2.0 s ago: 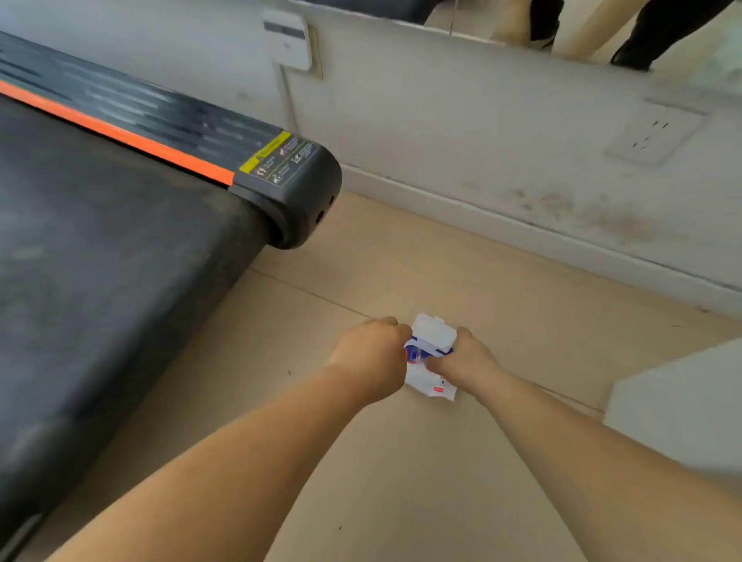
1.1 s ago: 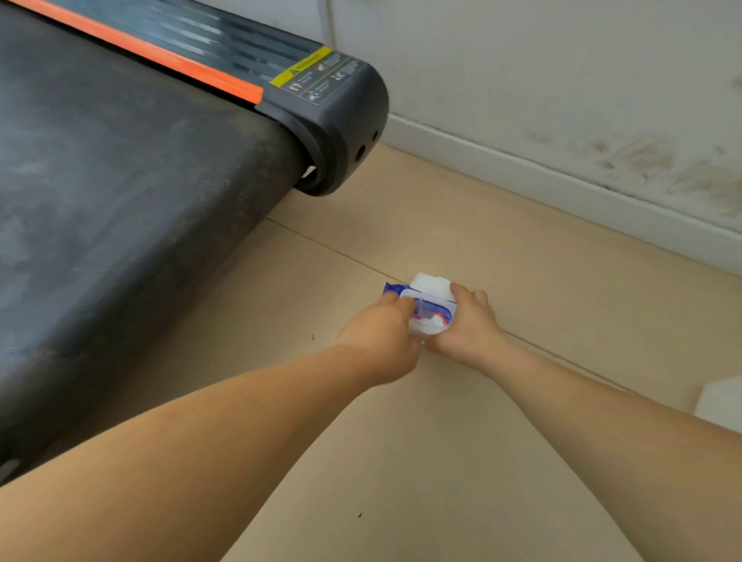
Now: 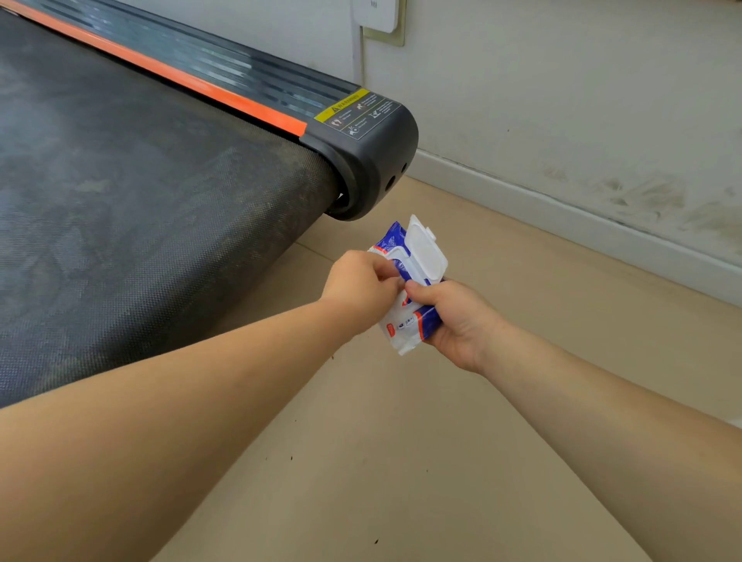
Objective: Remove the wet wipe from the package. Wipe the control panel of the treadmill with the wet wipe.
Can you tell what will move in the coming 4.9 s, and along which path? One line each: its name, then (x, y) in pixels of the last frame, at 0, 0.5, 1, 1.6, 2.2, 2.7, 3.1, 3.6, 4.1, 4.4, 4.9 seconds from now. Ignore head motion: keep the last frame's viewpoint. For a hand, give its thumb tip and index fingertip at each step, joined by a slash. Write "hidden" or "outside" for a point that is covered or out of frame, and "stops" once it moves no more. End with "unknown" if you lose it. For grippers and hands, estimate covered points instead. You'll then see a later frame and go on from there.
white and blue wet wipe package: (406, 295) (419, 295) (425, 301) (436, 296) (416, 297) (431, 340) (444, 361) stops
white wet wipe: hidden hidden (401, 249) (373, 351) (369, 345) (372, 348) (399, 315) (380, 275) hidden hidden hidden
white wet wipe: hidden hidden hidden hidden hidden (402, 305) (424, 273) (371, 212) hidden hidden hidden
left hand: (393, 278)/(399, 284) (391, 266)/(387, 272) (382, 201)/(384, 208) (434, 288)/(434, 300) (401, 278)/(400, 292) (404, 282)/(403, 293) (401, 279)/(408, 269) (360, 244)/(346, 214) unknown
right hand: (405, 290)/(398, 280) (421, 275)/(404, 275) (437, 288)/(426, 285) (445, 277)/(429, 275) (417, 275)/(409, 269) (440, 335)/(440, 334) (420, 291)/(406, 299) (361, 253)/(369, 266) unknown

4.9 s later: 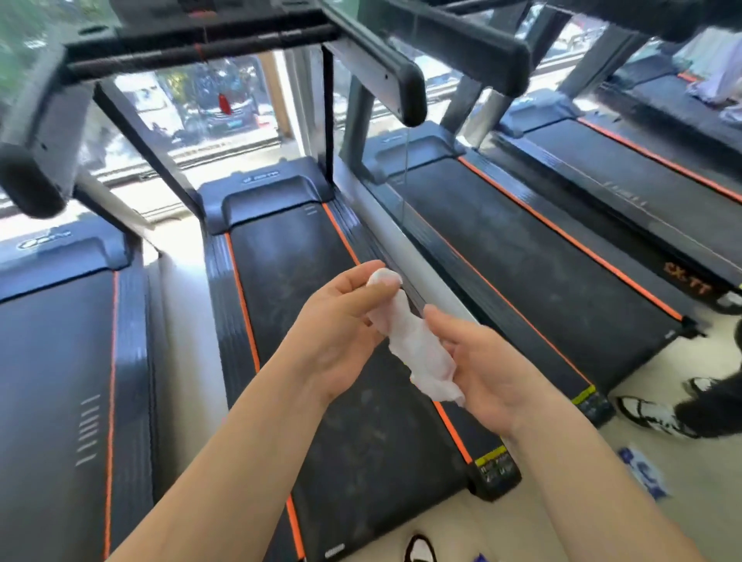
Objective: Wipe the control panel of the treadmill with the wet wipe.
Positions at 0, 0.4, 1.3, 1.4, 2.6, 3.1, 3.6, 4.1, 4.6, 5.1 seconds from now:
white wet wipe: (420, 348) (351, 267) outside outside outside outside outside outside outside outside
left hand: (392, 280)/(391, 268) (292, 217)/(297, 214) outside outside outside outside outside outside outside outside
right hand: (420, 310)/(396, 341) (331, 237)/(327, 253) outside/(172, 6) outside/(203, 7) outside outside outside outside outside outside

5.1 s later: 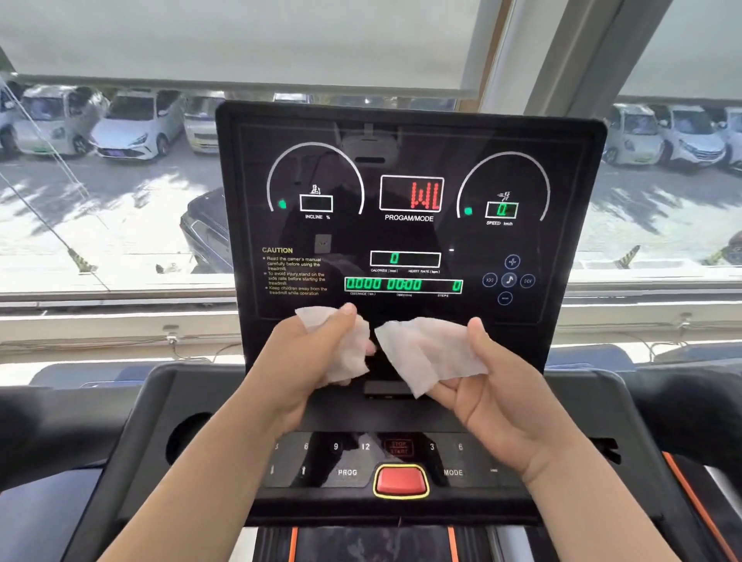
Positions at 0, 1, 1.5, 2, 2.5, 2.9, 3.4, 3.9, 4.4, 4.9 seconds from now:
white wet wipe: (429, 351) (381, 129) (347, 118) (413, 112) (520, 119) (588, 127) (565, 137) (459, 150) (349, 182) (341, 210)
white wet wipe: (340, 342) (311, 140) (334, 124) (358, 108) (470, 110) (462, 130) (452, 156) (291, 184) (269, 193) (283, 190)
left hand: (355, 308)/(366, 325) (338, 165)/(302, 119) (332, 121)/(317, 103) (365, 98)/(346, 106) (466, 122)/(442, 109) (547, 185)/(549, 123) (475, 194)/(457, 128) (329, 220)/(286, 169) (294, 215)/(254, 161) (292, 217)/(266, 178)
right hand: (473, 320)/(426, 330) (361, 185)/(372, 133) (355, 136)/(365, 109) (420, 120)/(431, 124) (535, 132)/(540, 121) (564, 159)/(602, 127) (520, 181)/(557, 135) (413, 203)/(444, 149) (342, 230)/(348, 176) (333, 256)/(338, 204)

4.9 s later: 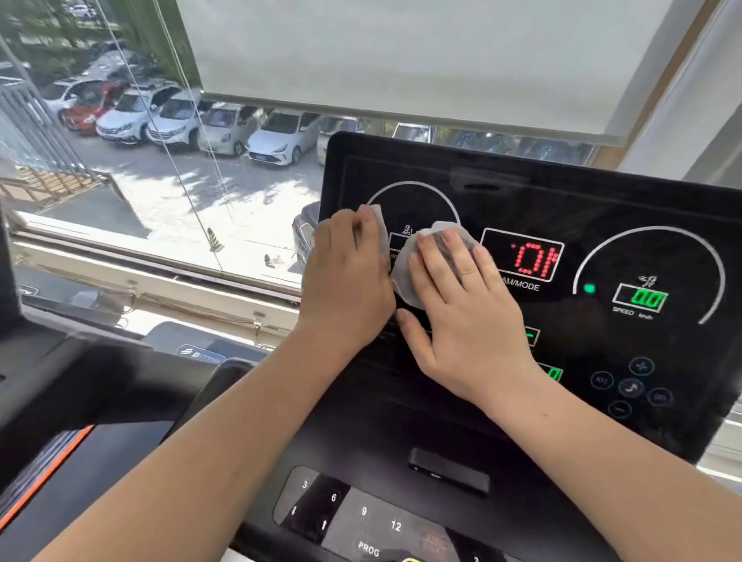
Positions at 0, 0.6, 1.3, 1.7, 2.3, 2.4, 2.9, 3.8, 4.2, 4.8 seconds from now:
white wet wipe: (429, 257) (409, 166) (407, 358) (417, 398) (358, 209) (352, 177) (340, 263) (550, 431) (668, 449) outside
white wet wipe: (373, 226) (347, 152) (317, 332) (348, 394) (319, 207) (329, 215) (389, 270) (488, 360) (606, 442) (708, 288)
left hand: (376, 255)/(360, 211) (374, 227)/(358, 174) (349, 386)/(331, 336) (375, 455)/(359, 396) (324, 251)/(317, 204) (327, 211)/(320, 168) (312, 334)/(321, 308) (501, 438)/(504, 374) (607, 504)/(629, 442) (715, 387)/(732, 317)
right hand: (409, 305)/(427, 251) (392, 232)/(398, 172) (409, 393)/(410, 347) (416, 446)/(418, 394) (353, 250)/(353, 198) (349, 218)/(349, 164) (339, 298)/(338, 251) (553, 480)/(553, 424) (641, 492)/(650, 434) outside/(741, 307)

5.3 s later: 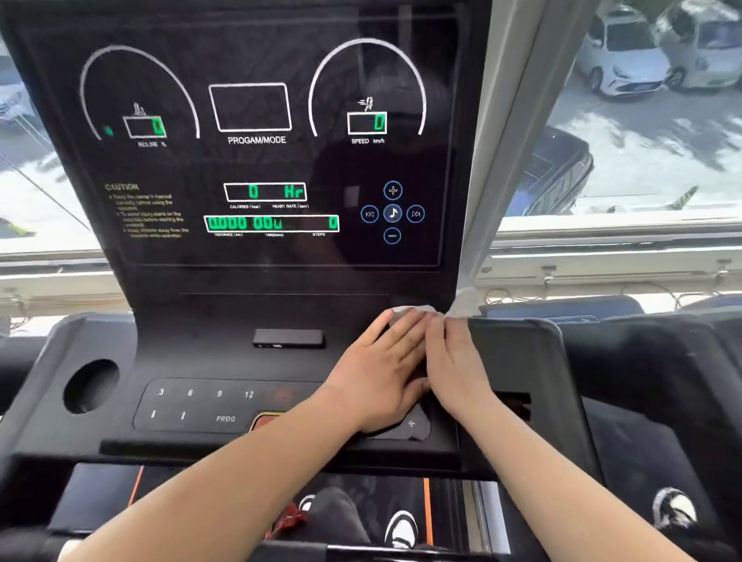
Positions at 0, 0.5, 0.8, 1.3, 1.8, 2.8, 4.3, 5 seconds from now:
white wet wipe: (463, 305) (376, 319) (272, 317) (168, 357) (198, 354) (343, 346) (458, 432) (417, 425)
white wet wipe: (410, 314) (299, 311) (201, 309) (114, 352) (145, 320) (295, 360) (424, 400) (362, 420)
left hand: (427, 374)/(432, 322) (315, 365)/(309, 314) (226, 357)/(217, 308) (140, 392)/(146, 343) (171, 364)/(160, 316) (315, 406)/(325, 359) (434, 476)/(446, 414) (387, 491)/(376, 431)
right hand: (437, 321)/(428, 324) (333, 364)/(363, 320) (245, 354)/(273, 310) (134, 398)/(169, 353) (165, 388)/(198, 342) (324, 378)/(348, 343) (459, 496)/(455, 444) (399, 486)/(411, 428)

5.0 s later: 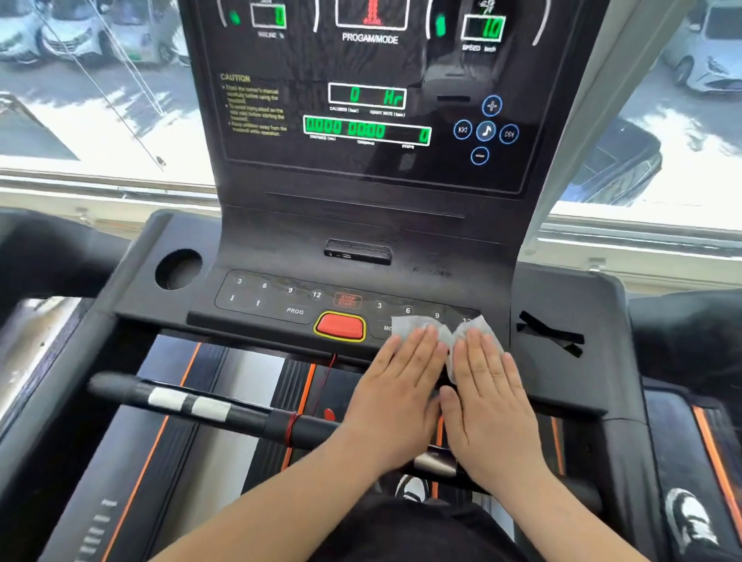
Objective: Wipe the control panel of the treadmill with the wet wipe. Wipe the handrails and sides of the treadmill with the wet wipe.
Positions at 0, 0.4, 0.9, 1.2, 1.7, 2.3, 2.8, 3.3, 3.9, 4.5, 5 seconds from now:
white wet wipe: (473, 338) (389, 287) (246, 286) (317, 341) (379, 360) (381, 347) (269, 270) (164, 225) (168, 220) (178, 219) (202, 204)
white wet wipe: (419, 330) (332, 276) (205, 284) (270, 320) (335, 348) (342, 338) (251, 283) (125, 237) (136, 226) (143, 227) (185, 214)
left hand: (436, 391)/(429, 343) (353, 313)/(352, 277) (225, 336)/(227, 295) (271, 380)/(281, 331) (323, 400)/(350, 365) (327, 355)/(345, 358) (244, 302)/(249, 302) (94, 218)/(133, 228) (138, 241)/(151, 223) (148, 250)/(169, 231) (175, 216)/(189, 210)
right hand: (450, 386)/(465, 343) (363, 319)/(382, 290) (215, 337)/(244, 295) (289, 397)/(308, 350) (379, 404)/(387, 357) (392, 369)/(381, 350) (274, 287)/(265, 275) (170, 235)/(180, 236) (154, 251)/(179, 225) (161, 248)/(183, 213) (172, 234)/(207, 211)

